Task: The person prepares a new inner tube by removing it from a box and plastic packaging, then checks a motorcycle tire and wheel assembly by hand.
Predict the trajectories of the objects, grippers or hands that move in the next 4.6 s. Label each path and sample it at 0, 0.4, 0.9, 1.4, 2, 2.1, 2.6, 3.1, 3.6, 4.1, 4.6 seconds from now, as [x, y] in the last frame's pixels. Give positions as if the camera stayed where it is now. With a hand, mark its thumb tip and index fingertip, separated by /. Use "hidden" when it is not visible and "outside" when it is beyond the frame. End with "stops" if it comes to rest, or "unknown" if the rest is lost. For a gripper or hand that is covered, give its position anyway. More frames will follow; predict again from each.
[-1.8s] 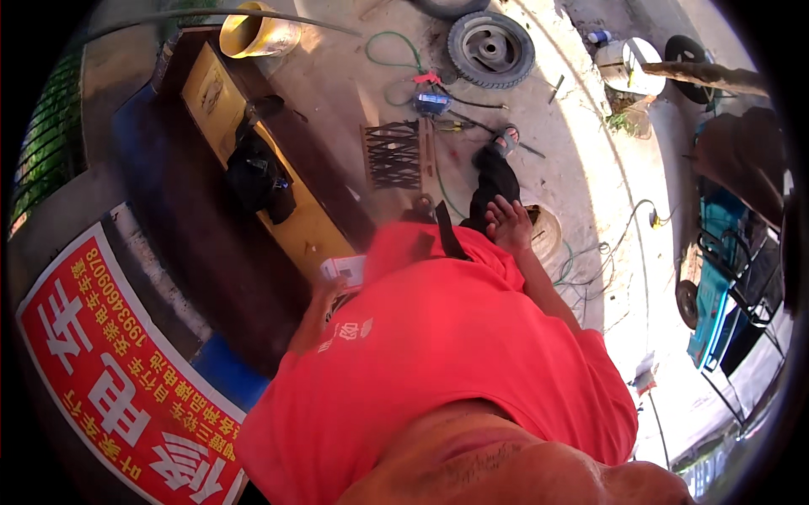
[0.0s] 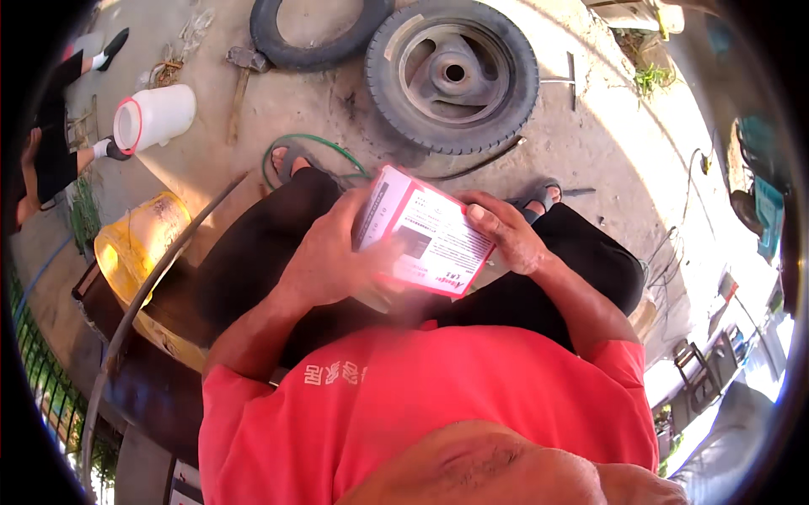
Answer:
small red and white box: [423, 234] [420, 309] [418, 307] [418, 271] [419, 274] [419, 271] [414, 274] [410, 276] [373, 239] [351, 190] [351, 190]
black rubber inner tube: [319, 53] [319, 53] [319, 53] [319, 53] [319, 53] [319, 53] [319, 53] [319, 53] [319, 53] [319, 53] [329, 35]
left hand: [398, 243]/[379, 200] [402, 234]/[388, 208] [386, 241]/[368, 212] [397, 242]/[385, 199] [396, 245]/[390, 203] [395, 244]/[388, 202] [392, 247]/[391, 202] [396, 248]/[389, 209] [368, 222]/[362, 194] [347, 82]/[327, 60] [321, 37]/[316, 33]
right hand: [471, 208]/[452, 202] [435, 255]/[450, 231] [424, 275]/[434, 245] [427, 276]/[433, 246] [421, 272]/[427, 243] [421, 270]/[427, 243] [421, 270]/[428, 241] [423, 270]/[430, 243] [418, 274]/[417, 241] [426, 275]/[426, 243] [427, 267]/[427, 238]

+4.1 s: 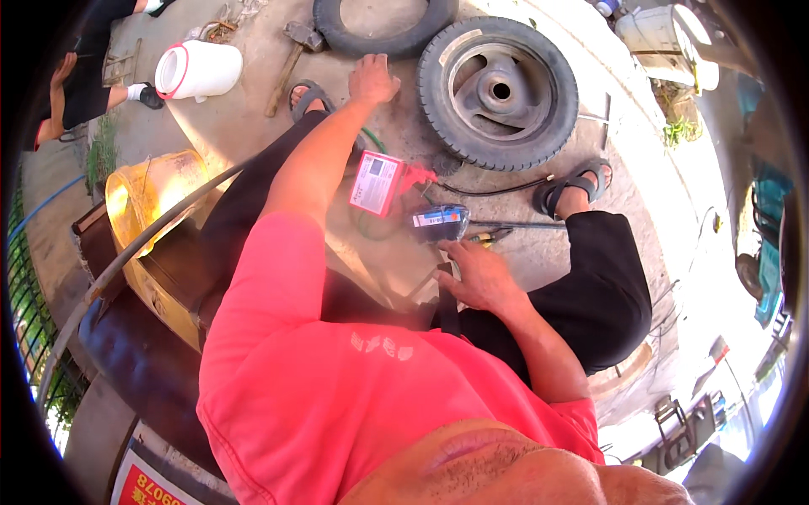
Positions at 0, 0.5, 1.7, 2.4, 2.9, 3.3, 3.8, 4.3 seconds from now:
black rubber inner tube: [382, 43] [390, 32] [434, 281] [450, 327] [451, 305] [420, 301] [395, 278] [396, 274]
left hand: [397, 82]/[382, 58] [381, 35]/[376, 30] [330, 100]/[329, 67] [346, 102]/[355, 79] [227, 67]/[251, 26] [210, 60]/[236, 24] [238, 49]/[261, 16] [241, 45]/[269, 16]
right hand: [442, 276]/[447, 246] [445, 268]/[449, 240] [546, 179]/[546, 168] [576, 215]/[600, 167] [585, 214]/[609, 164] [586, 216]/[602, 162] [570, 198]/[568, 161] [560, 189]/[554, 162]

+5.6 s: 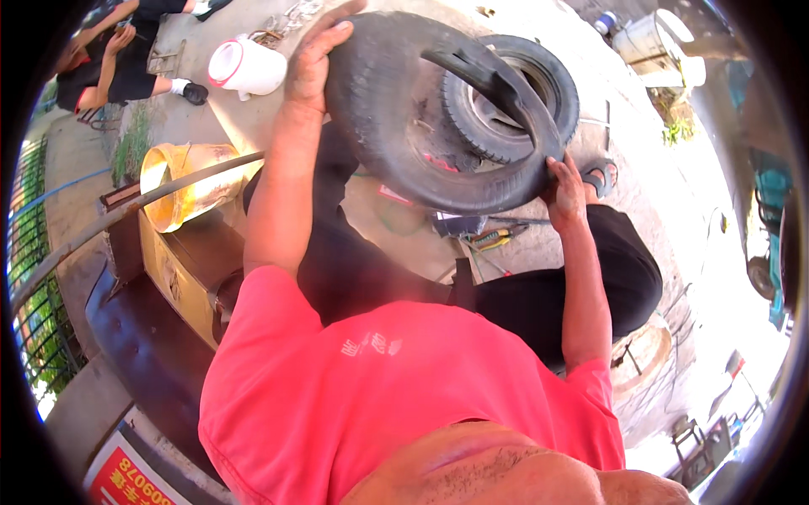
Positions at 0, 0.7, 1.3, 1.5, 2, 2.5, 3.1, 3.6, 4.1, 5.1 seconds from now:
black rubber inner tube: [436, 183] [487, 143] [516, 139] [515, 152] [516, 155] [514, 156] [513, 155] [510, 152] [507, 155] [503, 154]
left hand: [344, 26]/[360, 5] [505, 112]/[507, 92] [472, 49]/outside [452, 28]/outside [439, 23]/outside [437, 24]/outside [430, 23]/outside [406, 7]/outside [394, 3]/outside [375, 5]/outside
right hand: [552, 161]/[552, 146] [485, 171]/[521, 119] [525, 162]/[525, 151] [529, 171]/[530, 161] [524, 176]/[522, 171] [521, 174]/[517, 169] [520, 176]/[519, 164] [518, 176]/[517, 164] [516, 175]/[514, 163] [511, 180]/[507, 164]

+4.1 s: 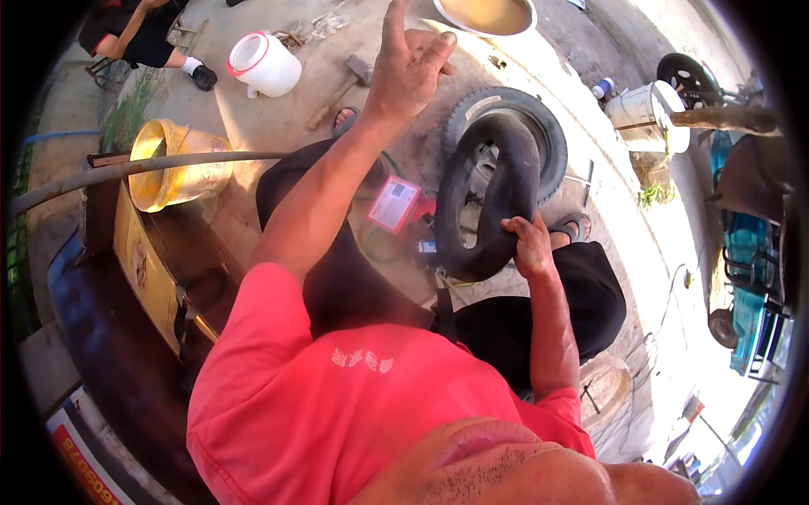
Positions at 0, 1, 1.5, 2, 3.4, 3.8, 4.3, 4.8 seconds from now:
left hand: [447, 43]/[403, 3] [431, 40]/outside [414, 25]/outside [384, 25]/outside outside [430, 5]/outside [447, 22]/outside outside

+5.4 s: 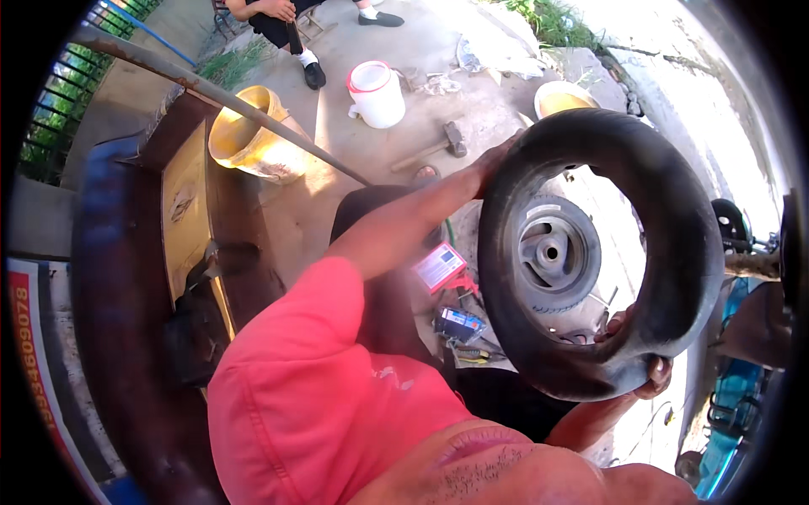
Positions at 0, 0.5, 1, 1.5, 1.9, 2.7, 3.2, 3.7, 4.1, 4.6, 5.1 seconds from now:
black rubber inner tube: [594, 366] [533, 327] [513, 307] [518, 289] [514, 290] [516, 289] [527, 284] [523, 273] [519, 278] [530, 280] [560, 277]
left hand: [529, 133]/[543, 145] [524, 137]/[536, 159] [527, 167]/[533, 147] [515, 156]/[527, 143] [510, 144]/[517, 140] [499, 134]/[507, 138] [505, 125]/[516, 130] [507, 124]/[520, 128] [504, 121]/[513, 127] [519, 144]/[523, 134] [525, 170]/[536, 153]
right hand: [650, 351]/[636, 298] [653, 306]/[639, 290] [637, 303]/[634, 288] [625, 290]/[626, 285] [635, 296]/[635, 281] [623, 300]/[624, 290] [628, 299]/[632, 286] [629, 300]/[632, 283] [630, 299]/[630, 288] [631, 301]/[631, 289] [658, 318]/[656, 298]

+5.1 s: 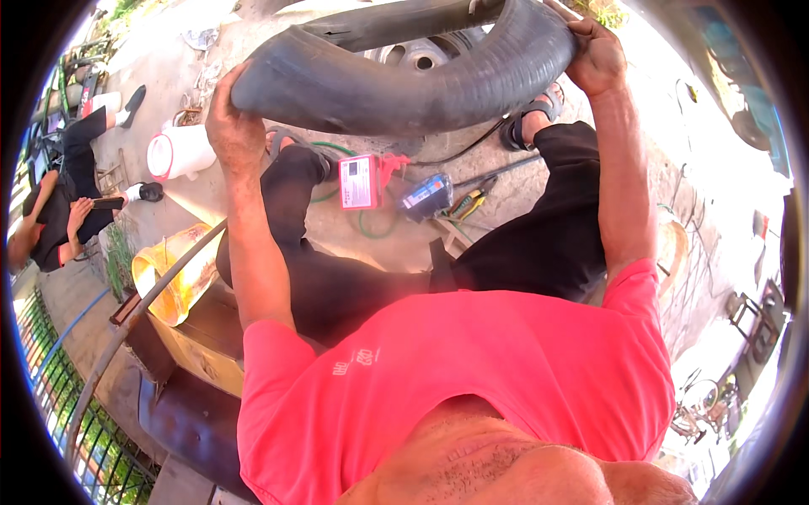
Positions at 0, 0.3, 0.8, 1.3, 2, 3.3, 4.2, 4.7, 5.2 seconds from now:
black rubber inner tube: [404, 98] [371, 62] [377, 146] [392, 143] [398, 148] [400, 152] [382, 153] [385, 149] [386, 137]
left hand: [250, 84]/[240, 62] [219, 79]/[219, 78] [216, 80]/[236, 71] [220, 77]/[240, 62] [223, 77]/[245, 59] [222, 81]/[240, 64] [211, 81]/[234, 66] [210, 81]/[241, 64] [218, 79]/[238, 62]
right hand: [571, 16]/outside [527, 32]/[516, 23] [518, 28]/[523, 42] [534, 14]/[521, 16] [535, 18]/[519, 15] [533, 21]/[515, 14] [526, 23]/[512, 18] [528, 18]/[510, 15] [531, 17]/[513, 14]

